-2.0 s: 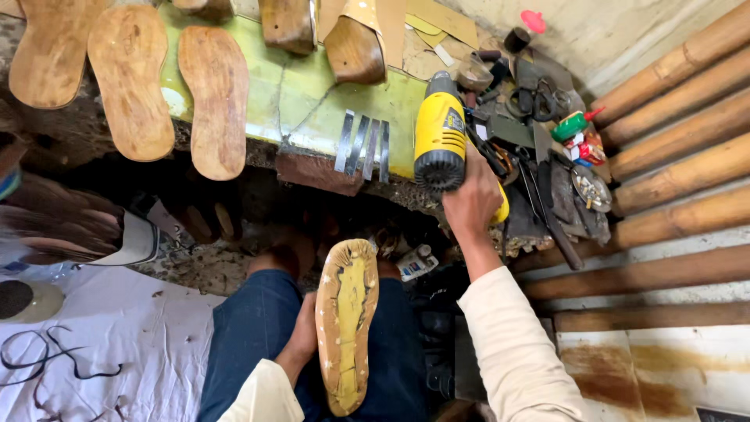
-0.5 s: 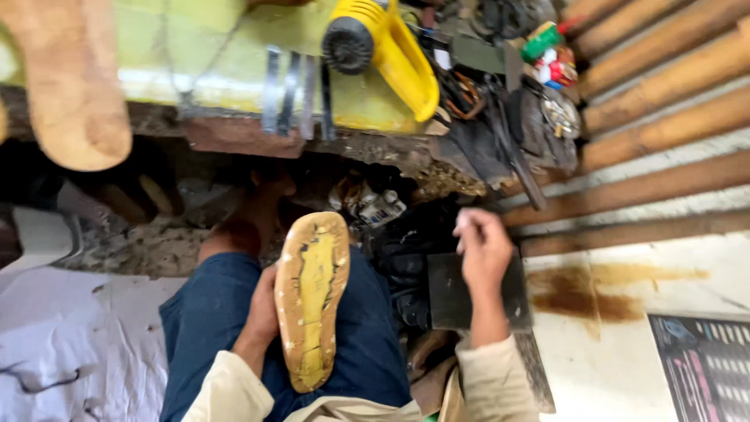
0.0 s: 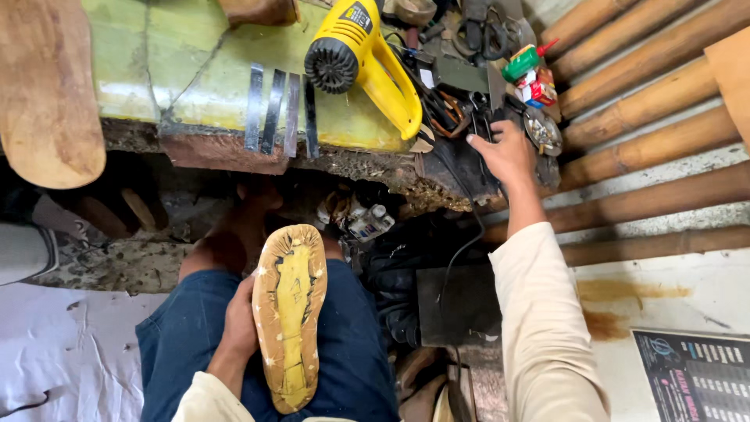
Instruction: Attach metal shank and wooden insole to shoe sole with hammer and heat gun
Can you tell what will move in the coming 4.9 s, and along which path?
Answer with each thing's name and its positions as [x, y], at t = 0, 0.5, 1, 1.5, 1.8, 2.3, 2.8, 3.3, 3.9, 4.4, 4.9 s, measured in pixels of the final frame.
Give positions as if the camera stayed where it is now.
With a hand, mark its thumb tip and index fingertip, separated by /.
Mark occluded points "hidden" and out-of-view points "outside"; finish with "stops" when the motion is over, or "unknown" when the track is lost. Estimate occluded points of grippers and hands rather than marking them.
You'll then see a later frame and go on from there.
shoe on last with yellow sole: [289, 316] [292, 315] [300, 319] [296, 319] [297, 321] [285, 323] [291, 325] [289, 325] [290, 326] [283, 331] [281, 322]
cobbler's hammer: [498, 174] [498, 174] [492, 170] [529, 134] [415, 261] [390, 329] [349, 323] [353, 334] [343, 337] [355, 328] [347, 330]
black metal pincers: [482, 123] [509, 130] [502, 169] stops
left hand: [258, 276]/[273, 276] [262, 272]/[279, 273] [271, 269]/[296, 273] [269, 261]/[296, 257] [266, 256]/[295, 263] [244, 268]/[270, 264] [250, 274]/[283, 280] [248, 269]/[281, 278] [246, 268]/[276, 282] [241, 276]/[285, 275] [231, 277]/[270, 275]
right hand: [470, 137]/[491, 130] [506, 150]/[521, 134] [478, 154]/[484, 139] [528, 135]/[536, 132] [402, 258]/[394, 250] [370, 309]/[365, 310] [328, 300]/[323, 312] [331, 310]/[335, 336] [319, 322]/[329, 341] [326, 304]/[344, 332] [322, 315]/[344, 344]

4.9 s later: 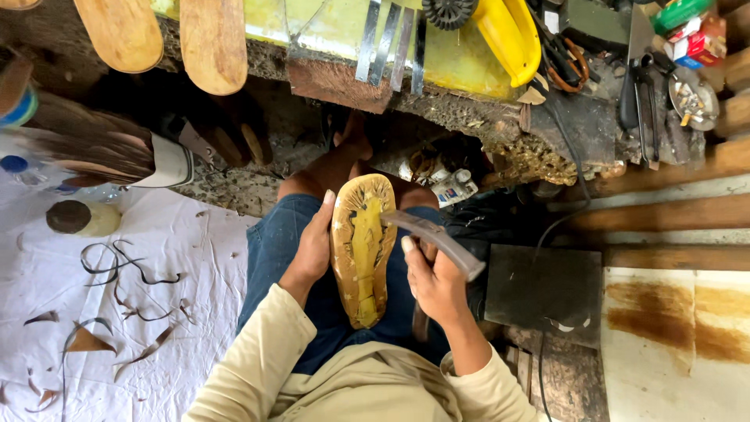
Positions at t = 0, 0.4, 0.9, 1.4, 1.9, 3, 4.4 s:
shoe on last with yellow sole: [363, 250] [360, 253] [362, 250] [355, 248] [347, 249] [349, 251] [353, 249]
cobbler's hammer: [431, 252] [430, 263] [430, 261] [437, 278] [454, 281] [446, 280] [426, 231]
left hand: [327, 199]/[359, 206] [329, 194]/[363, 200] [326, 191]/[370, 197] [353, 212]/[354, 195] [353, 228]/[345, 188] [343, 216]/[338, 181] [350, 226]/[342, 181]
right hand: [405, 244]/[421, 275] [408, 256]/[419, 289] [409, 253]/[416, 280] [406, 266]/[416, 302] [434, 274]/[439, 277] [423, 273]/[422, 277] [397, 207]/[402, 209]

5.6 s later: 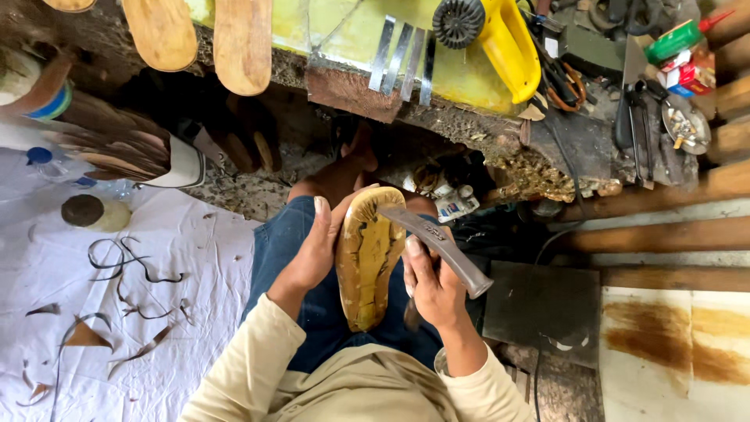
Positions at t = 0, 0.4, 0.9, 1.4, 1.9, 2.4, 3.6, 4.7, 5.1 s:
shoe on last with yellow sole: [369, 258] [367, 259] [366, 261] [369, 260] [372, 258] [364, 254] [371, 249] [365, 242] [364, 244]
cobbler's hammer: [431, 256] [423, 250] [408, 250] [408, 249] [428, 239] [441, 259] [595, 136] stops
dark metal shank strip: [427, 69] [427, 69] [427, 69] [427, 69] [427, 69] [427, 69] [427, 69] [430, 258] [429, 272]
left hand: [324, 199]/[381, 186] [322, 199]/[381, 182] [339, 194]/[380, 177] [333, 198]/[383, 183] [331, 198]/[382, 180] [340, 196]/[368, 177] [341, 193]/[382, 200] [328, 183]/[365, 189] [325, 192]/[370, 190]
right hand: [413, 243]/[418, 259] [405, 238]/[405, 254] [389, 244]/[394, 225] [385, 245]/[388, 231] [401, 236]/[404, 216] [420, 244]/[425, 264] [609, 109]/[614, 96] [442, 290]/[446, 273] [425, 279]/[437, 282]

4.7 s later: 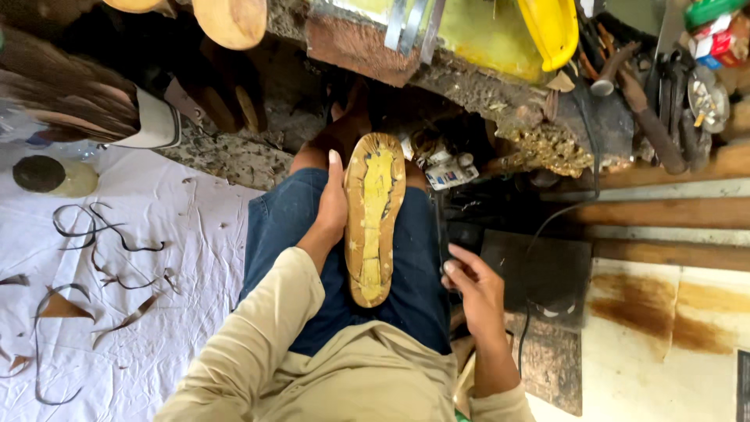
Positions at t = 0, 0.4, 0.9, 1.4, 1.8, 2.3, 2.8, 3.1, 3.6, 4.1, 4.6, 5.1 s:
cobbler's hammer: [639, 103] [639, 103] [639, 103] [639, 103] [639, 103] [639, 103] [639, 103] [639, 103] [634, 74] [726, 17] [419, 261] [443, 221]
dark metal shank strip: [442, 234] [439, 249] [440, 270] [396, 250] [404, 264] [377, 253] [375, 248] [372, 248] [377, 252] [378, 243] stops
left hand: [335, 152]/[373, 158] [334, 163]/[382, 161] [348, 161]/[393, 169] [342, 163]/[389, 170] [343, 163]/[388, 170] [342, 164]/[391, 173] [353, 165]/[384, 161] [351, 164]/[387, 164] [351, 159]/[391, 177] [356, 166]/[390, 172] [351, 161]/[385, 168] [353, 158]/[389, 170]
right hand: [451, 266]/[454, 249] [433, 254]/[444, 256] [434, 277]/[466, 230] [390, 253]/[405, 226] [399, 269]/[416, 243] [373, 257]/[384, 233] [369, 245]/[389, 210] [377, 240]/[377, 226] [635, 84]/[652, 62] [696, 50]/[744, 21] [395, 256]/[407, 252] [407, 219]/[420, 212]

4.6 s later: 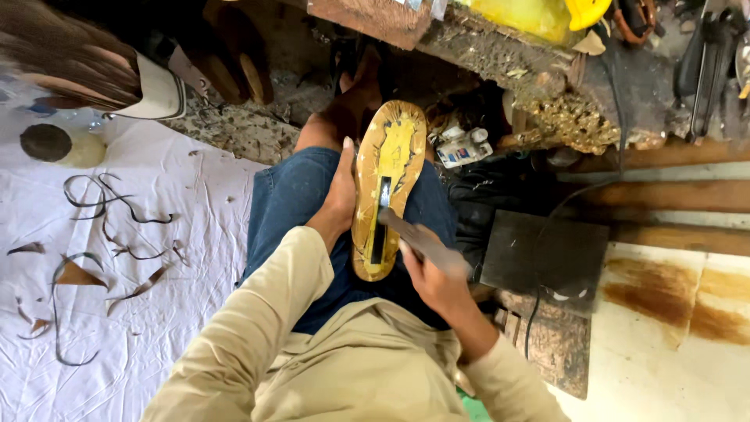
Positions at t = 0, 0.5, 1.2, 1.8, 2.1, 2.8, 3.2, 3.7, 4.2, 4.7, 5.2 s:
yellow heat gun: [586, 12] [586, 12] [586, 12] [586, 12] [586, 12] [586, 12] outside outside [646, 146] [556, 263] [536, 253]
cobbler's hammer: [424, 246] [449, 201] [681, 35] [710, 88] stops
wooden insole: outside outside outside outside outside outside outside outside [253, 6] [354, 153] [352, 198]
left hand: [356, 136]/[393, 145] [358, 133]/[397, 147] [329, 124]/[381, 131] [319, 126]/[377, 131] [313, 135]/[374, 129] [310, 135]/[344, 109] outside [187, 35]/[258, 37] [209, 27]/[283, 7] [300, 147]/[353, 109] [284, 202]/[348, 148]
right hand: [401, 238]/[414, 235] [415, 199]/[429, 192] [660, 51]/[685, 23] [447, 245]/[465, 205] [442, 221]/[443, 197] [592, 19]/outside outside outside [589, 207]/[606, 172] [540, 304]/[535, 298] [529, 301]/[526, 290]

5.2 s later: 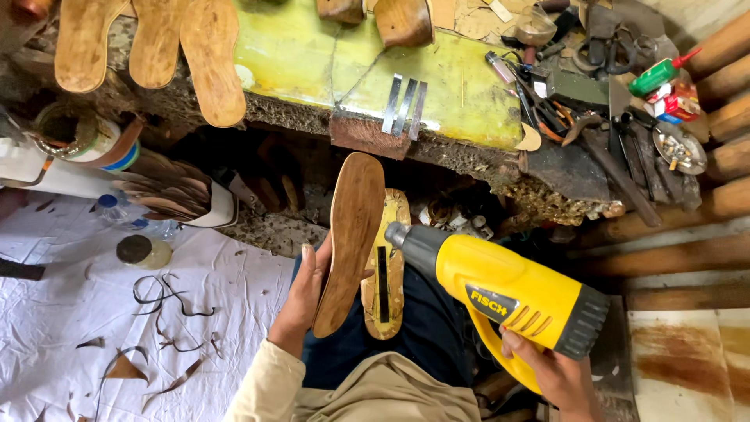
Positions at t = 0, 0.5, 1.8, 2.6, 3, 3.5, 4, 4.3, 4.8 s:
yellow heat gun: [502, 287] [511, 246] [502, 260] [497, 224] [471, 321] [482, 269] [494, 260] [469, 332] [474, 330]
wooden insole: [350, 241] [353, 255] [352, 240] [358, 245] [349, 231] [357, 249] [353, 241] [334, 215] [325, 220]
left hand: [308, 247]/[351, 217] [314, 253]/[356, 225] [297, 252]/[353, 227] [298, 255]/[359, 232] [291, 236]/[349, 217] [294, 254]/[357, 235] [289, 246]/[352, 226] [278, 221]/[336, 198] [269, 228]/[328, 201]
right hand: [510, 334]/[508, 327] [510, 299]/[509, 302] [501, 307]/[502, 304] [506, 278]/[510, 237] [515, 369]/[498, 312] [516, 328]/[508, 275] [521, 315]/[512, 272] [513, 378]/[498, 323] [516, 369]/[501, 313]

